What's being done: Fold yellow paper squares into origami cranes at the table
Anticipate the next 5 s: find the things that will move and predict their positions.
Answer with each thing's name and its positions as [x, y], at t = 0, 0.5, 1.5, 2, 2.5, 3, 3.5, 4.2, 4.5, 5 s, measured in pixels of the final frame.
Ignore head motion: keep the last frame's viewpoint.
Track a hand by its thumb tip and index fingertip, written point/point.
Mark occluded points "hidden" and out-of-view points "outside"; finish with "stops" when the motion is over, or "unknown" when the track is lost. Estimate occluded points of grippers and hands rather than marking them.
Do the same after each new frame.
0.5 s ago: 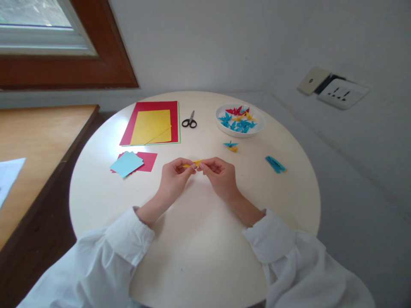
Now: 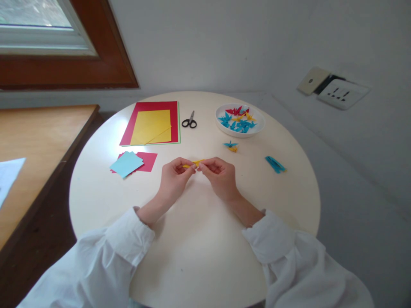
partly folded yellow origami paper: [195, 163] [195, 163] [194, 166] [196, 165] [199, 171] [202, 172] [202, 172] [201, 172] [200, 167] [196, 163]
left hand: [198, 166]/[195, 168] [200, 166]/[195, 167] [197, 166]/[196, 174] [196, 164]/[194, 173] [202, 169]/[198, 179] [205, 169]/[198, 182] [206, 167]/[195, 181] [202, 165]/[194, 180] [198, 162]/[196, 178] [200, 165]/[199, 168]
right hand: [200, 165]/[200, 166] [200, 165]/[201, 166] [198, 168]/[198, 170] [199, 165]/[207, 161] [201, 161]/[208, 179] [202, 160]/[208, 179] [200, 161]/[208, 178] [198, 162]/[206, 180] [201, 160]/[203, 172] [200, 163]/[198, 165]

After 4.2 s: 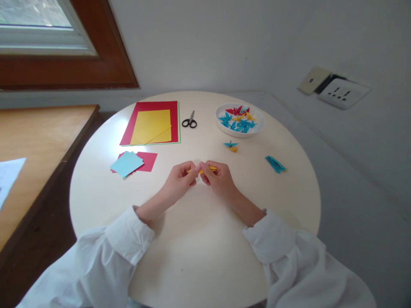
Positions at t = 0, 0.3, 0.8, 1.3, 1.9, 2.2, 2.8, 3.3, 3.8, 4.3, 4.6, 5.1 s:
partly folded yellow origami paper: [202, 171] [200, 167] [196, 162] stops
left hand: [202, 165]/[194, 179] [198, 162]/[196, 177] [200, 165]/[200, 168] [197, 163]/[195, 165] [202, 167]/[197, 166] [199, 167]/[197, 165] [198, 167]/[193, 162] [199, 168]/[196, 160] stops
right hand: [199, 162]/[206, 179] [201, 159]/[203, 172] [201, 163]/[198, 165] [199, 165]/[196, 164] [201, 165]/[197, 164] [201, 165]/[197, 163] [200, 166]/[194, 164] [201, 166]/[193, 166] [202, 166]/[193, 167] [202, 165]/[194, 167] [203, 166]/[192, 166] [201, 166]/[195, 163]

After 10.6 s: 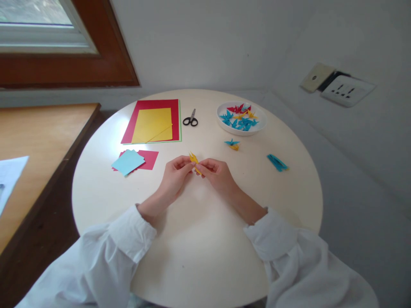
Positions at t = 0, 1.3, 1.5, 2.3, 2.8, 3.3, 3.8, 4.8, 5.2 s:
left hand: [198, 165]/[198, 165] [194, 158]/[191, 165] [194, 158]/[191, 165] [199, 162]/[195, 169] [200, 164]/[196, 170] [198, 163]/[187, 154] [200, 162]/[194, 160] [202, 168]/[199, 164] [201, 165]/[199, 166]
right hand: [195, 166]/[197, 172] [196, 161]/[196, 172] [195, 163]/[197, 175] [193, 168]/[198, 177] [193, 170]/[199, 178] [200, 166]/[203, 162] [198, 170]/[198, 165] [200, 166]/[202, 165] [200, 165]/[201, 165]

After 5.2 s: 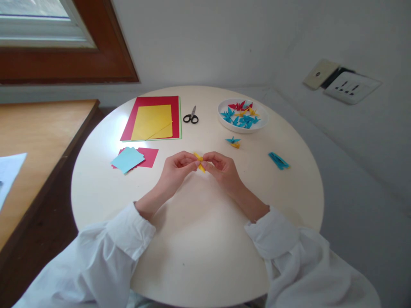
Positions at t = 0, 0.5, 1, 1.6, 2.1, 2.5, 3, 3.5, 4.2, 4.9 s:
left hand: [201, 163]/[199, 164] [203, 165]/[201, 164] [202, 161]/[197, 165] [201, 163]/[191, 161] [200, 160]/[197, 161] [197, 159]/[195, 164] [196, 156]/[193, 161] [197, 159]/[195, 162] [200, 162]/[199, 163] [201, 163]/[197, 161]
right hand: [201, 163]/[202, 162] [200, 161]/[201, 162] [201, 161]/[201, 164] [200, 162]/[201, 162] [198, 163]/[198, 165] [196, 165]/[196, 167] [194, 168]/[194, 170] [201, 163]/[198, 159] [199, 162]/[200, 164] [200, 162]/[200, 161]

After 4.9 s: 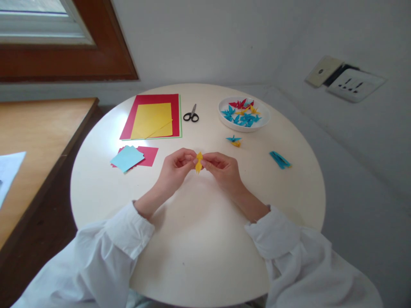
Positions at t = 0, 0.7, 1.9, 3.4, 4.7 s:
right hand: [200, 161]/[200, 160] [203, 164]/[199, 162] [198, 162]/[199, 163] [197, 165]/[198, 170] [198, 165]/[201, 163]

